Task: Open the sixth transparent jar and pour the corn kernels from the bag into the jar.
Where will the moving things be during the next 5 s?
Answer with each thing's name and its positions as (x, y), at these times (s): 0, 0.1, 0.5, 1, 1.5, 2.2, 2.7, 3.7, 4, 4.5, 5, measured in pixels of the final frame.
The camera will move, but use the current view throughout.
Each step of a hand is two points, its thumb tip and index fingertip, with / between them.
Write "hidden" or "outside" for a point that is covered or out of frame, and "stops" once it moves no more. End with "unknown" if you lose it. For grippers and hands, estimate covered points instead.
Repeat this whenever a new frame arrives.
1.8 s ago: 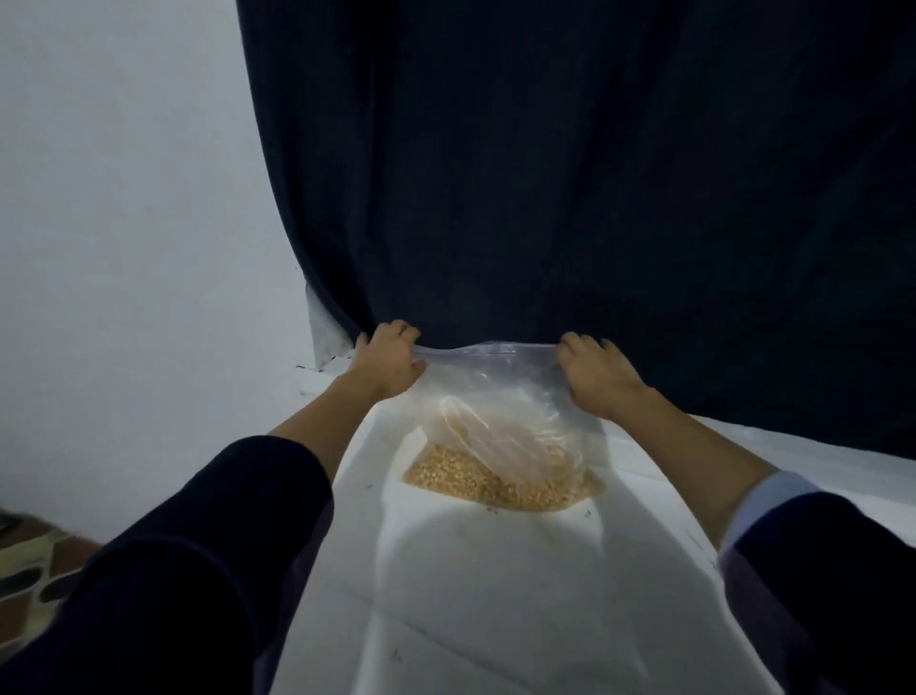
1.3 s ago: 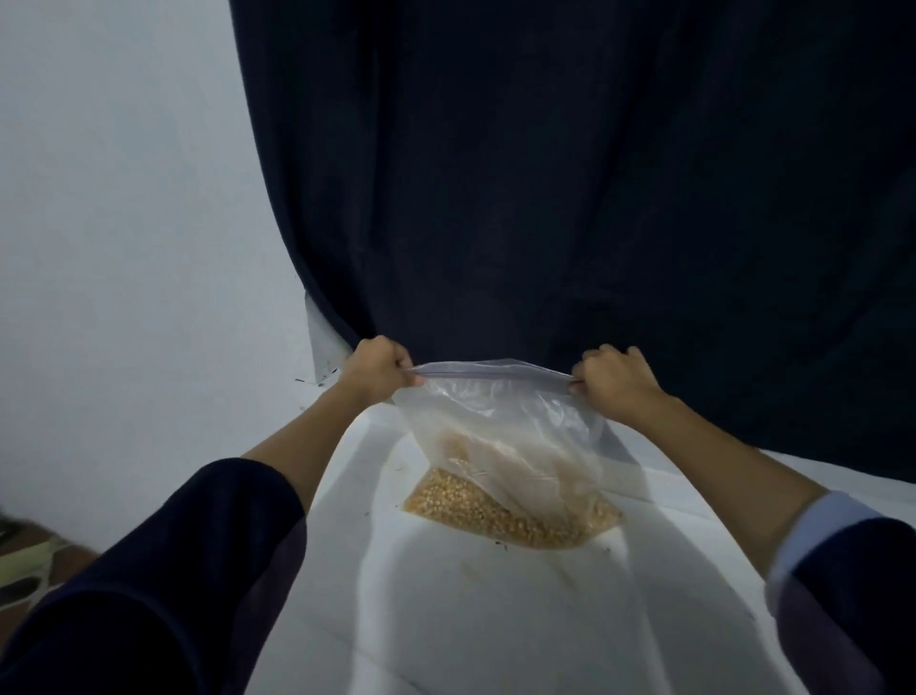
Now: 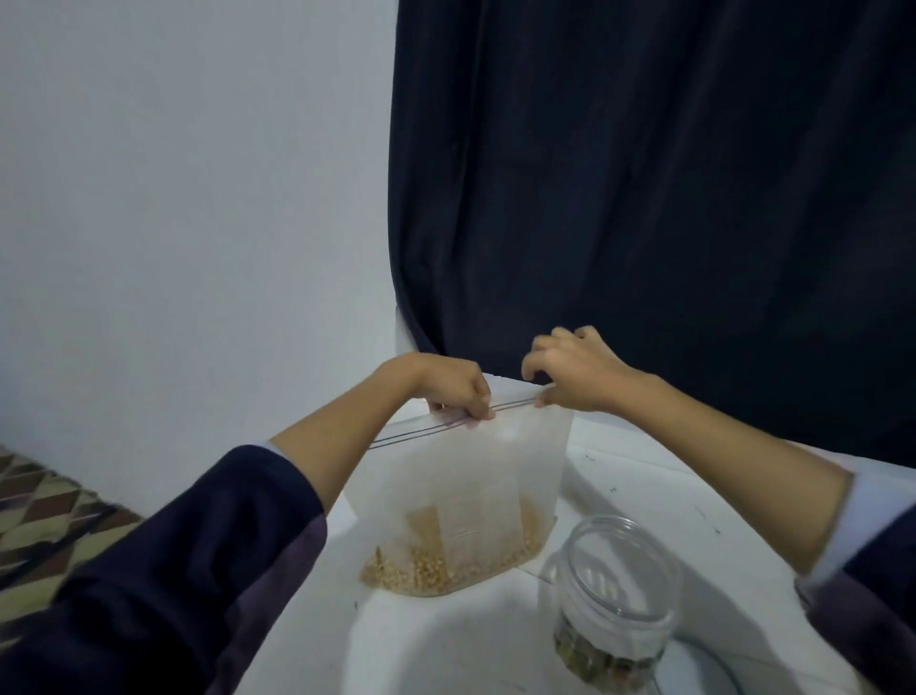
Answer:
clear zip bag of corn kernels: (458, 499) (458, 495) (464, 455) (477, 539) (474, 541) (472, 548) (472, 539) (466, 529) (465, 527) (463, 509) (464, 451)
left hand: (493, 416)/(468, 424) (484, 405)/(464, 418) (474, 333)/(473, 335) (498, 380)/(479, 422) (472, 398)/(471, 439) (459, 424)/(464, 448) (446, 420)/(445, 441) (395, 389)/(373, 398) (443, 377)/(444, 358) (440, 366)/(438, 368) (355, 345)/(377, 343)
right hand: (526, 394)/(530, 379) (495, 380)/(525, 382) (484, 311)/(484, 363) (465, 411)/(482, 451) (460, 420)/(463, 446) (472, 431)/(472, 451) (494, 417)/(491, 431) (533, 386)/(555, 389) (470, 449)/(462, 432) (485, 406)/(497, 425) (574, 375)/(581, 385)

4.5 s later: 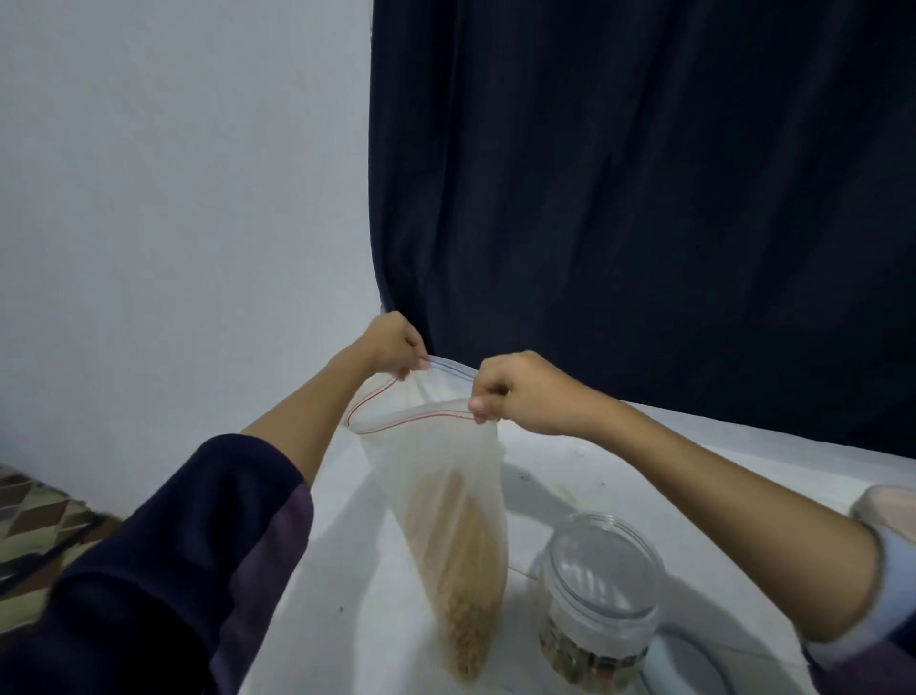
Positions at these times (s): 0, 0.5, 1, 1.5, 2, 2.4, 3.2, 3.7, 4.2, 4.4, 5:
clear zip bag of corn kernels: (447, 509) (446, 450) (434, 495) (434, 493) (458, 425) (473, 337) (496, 315) (497, 318) (492, 332) (488, 342) (499, 362)
left hand: (422, 365)/(420, 366) (332, 345)/(355, 342) (369, 381)/(373, 389) (370, 392)/(370, 399) (359, 317)/(353, 309) (356, 384)/(401, 375) (379, 249)/(393, 263) (376, 248)/(378, 258) (331, 227)/(333, 236) (321, 216)/(307, 238) (305, 167)/(327, 223)
right hand: (465, 404)/(477, 423) (556, 370)/(562, 380) (350, 428)/(379, 409) (378, 419)/(402, 410) (443, 331)/(459, 322) (455, 212)/(473, 223) (569, 170)/(561, 190) (573, 168)/(565, 189) (576, 189)/(566, 207) (593, 208)/(579, 229) (645, 251)/(616, 279)

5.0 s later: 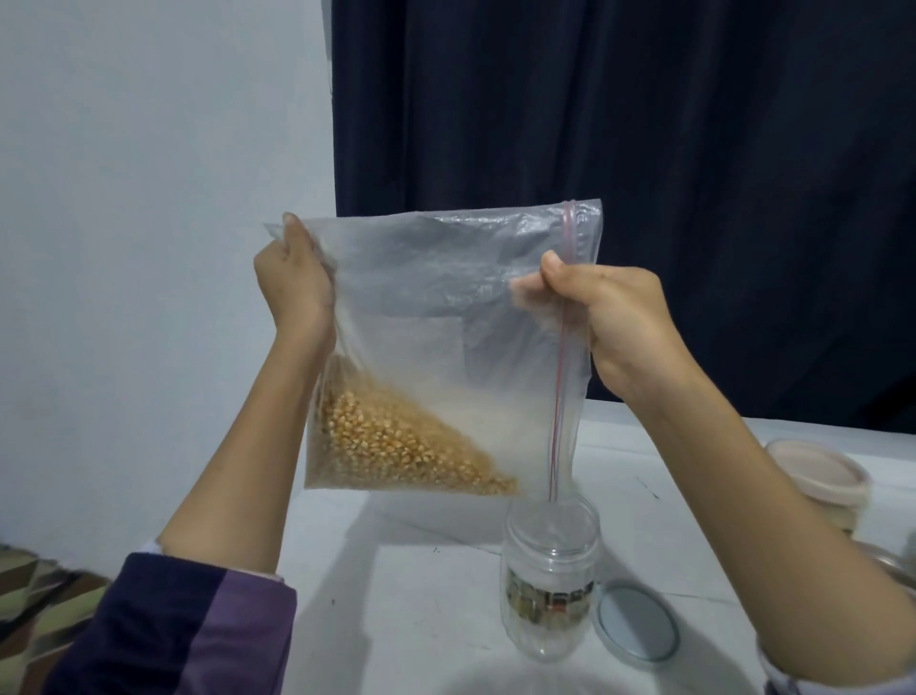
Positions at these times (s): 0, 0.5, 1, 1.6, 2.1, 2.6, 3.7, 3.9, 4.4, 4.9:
clear zip bag of corn kernels: (447, 354) (450, 362) (457, 368) (462, 364) (466, 360) (467, 355) (436, 362) (436, 363) (432, 357) (424, 362)
left hand: (284, 215)/(304, 257) (297, 214)/(311, 252) (305, 212)/(324, 246) (313, 205)/(330, 240) (315, 190)/(332, 232) (311, 186)/(327, 227) (279, 193)/(293, 236) (277, 193)/(291, 236) (267, 201)/(276, 244) (254, 207)/(264, 250)
right hand: (542, 262)/(525, 283) (548, 271)/(529, 289) (570, 278)/(543, 302) (573, 281)/(548, 293) (578, 279)/(550, 289) (574, 274)/(550, 285) (546, 273)/(521, 293) (547, 272)/(521, 289) (542, 267)/(516, 284) (533, 268)/(509, 288)

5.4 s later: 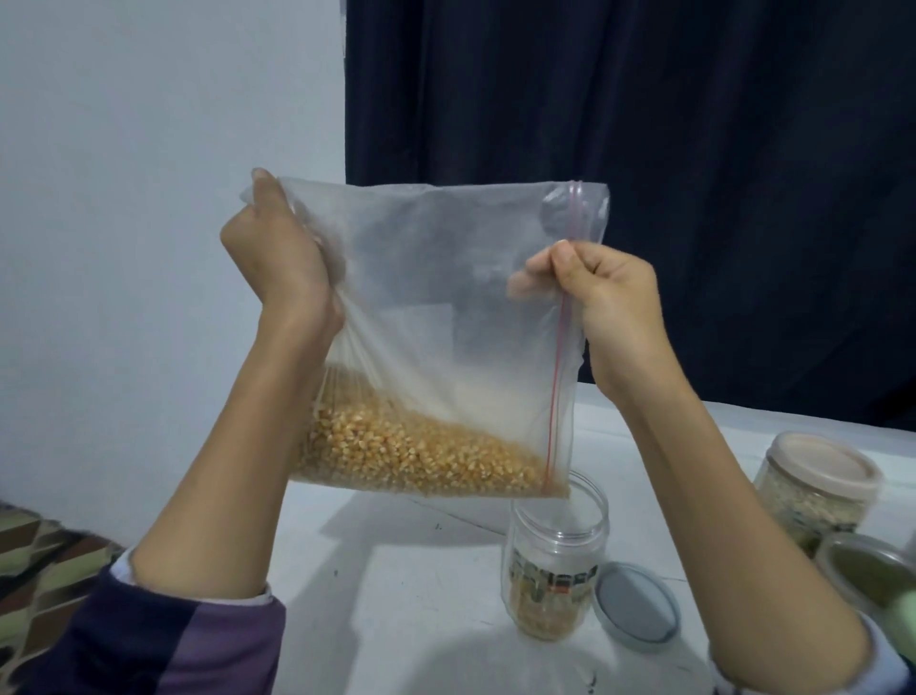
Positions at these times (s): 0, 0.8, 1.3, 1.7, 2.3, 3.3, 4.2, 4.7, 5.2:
clear zip bag of corn kernels: (438, 340) (444, 342) (444, 345) (450, 346) (457, 343) (450, 348) (455, 355) stops
left hand: (263, 171)/(279, 218) (277, 175)/(295, 220) (284, 183)/(298, 227) (288, 193)/(298, 234) (286, 184)/(304, 221) (277, 190)/(302, 225) (287, 196)/(312, 237) stops
right hand: (556, 247)/(528, 264) (561, 248)/(532, 264) (551, 252)/(523, 270) (557, 256)/(530, 271) (570, 253)/(540, 268) (561, 256)/(532, 270) (564, 265)/(538, 281) (575, 263)/(546, 277) (565, 264)/(538, 280)

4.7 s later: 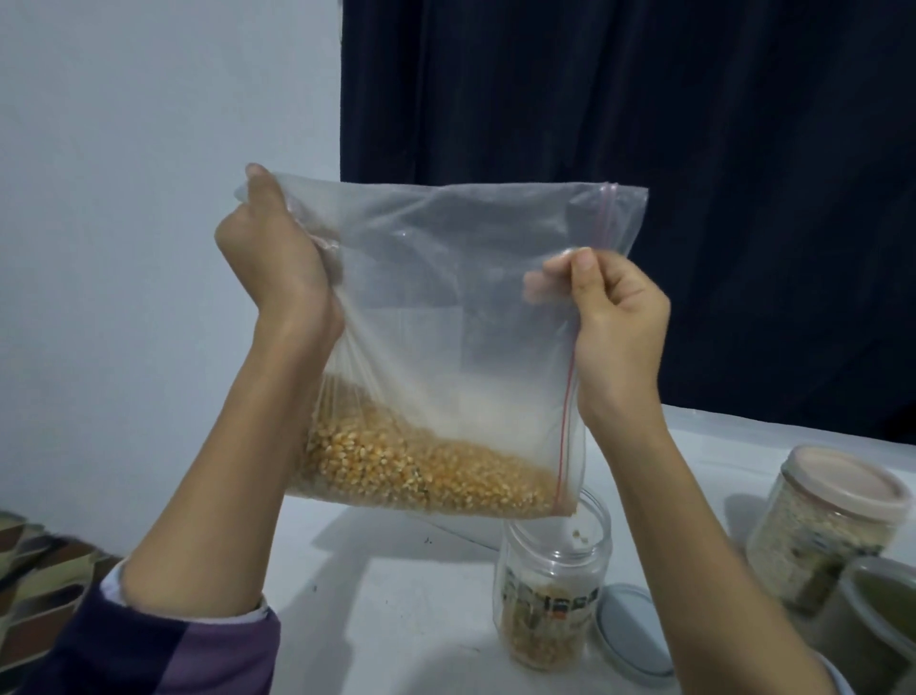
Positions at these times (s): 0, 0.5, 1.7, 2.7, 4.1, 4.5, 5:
left hand: (262, 164)/(280, 216) (260, 165)/(277, 219) (252, 170)/(266, 228) (244, 170)/(258, 224) (268, 148)/(253, 191) (271, 153)/(263, 194) (262, 145)/(257, 193)
right hand: (578, 252)/(546, 266) (568, 253)/(537, 270) (566, 264)/(543, 272) (558, 262)/(533, 267) (589, 235)/(559, 245) (592, 247)/(562, 258) (587, 248)/(555, 264)

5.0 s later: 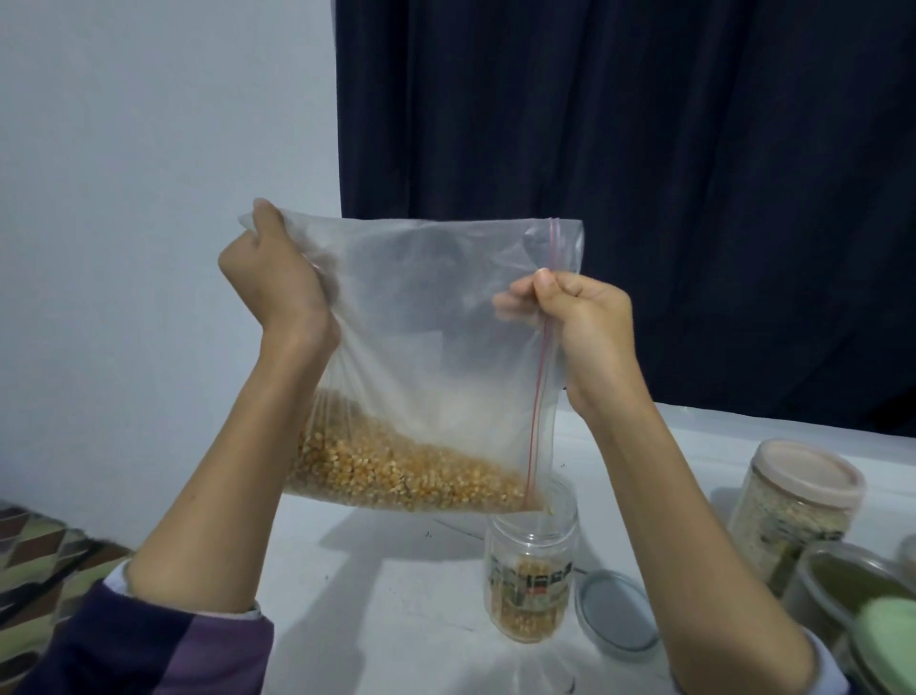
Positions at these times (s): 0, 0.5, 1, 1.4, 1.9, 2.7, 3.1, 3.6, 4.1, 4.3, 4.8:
clear zip bag of corn kernels: (426, 364) (420, 365) (424, 360) (421, 363) (421, 363) (425, 370) (428, 369) (422, 365) (415, 351) (415, 348) (419, 355)
left hand: (265, 205)/(261, 249) (262, 208)/(258, 252) (268, 208)/(269, 256) (264, 208)/(258, 256) (262, 202)/(271, 254) (270, 208)/(272, 261) (273, 208)/(284, 261) (266, 201)/(259, 249) (251, 181)/(252, 231) (252, 174)/(248, 224) (267, 181)/(272, 237)

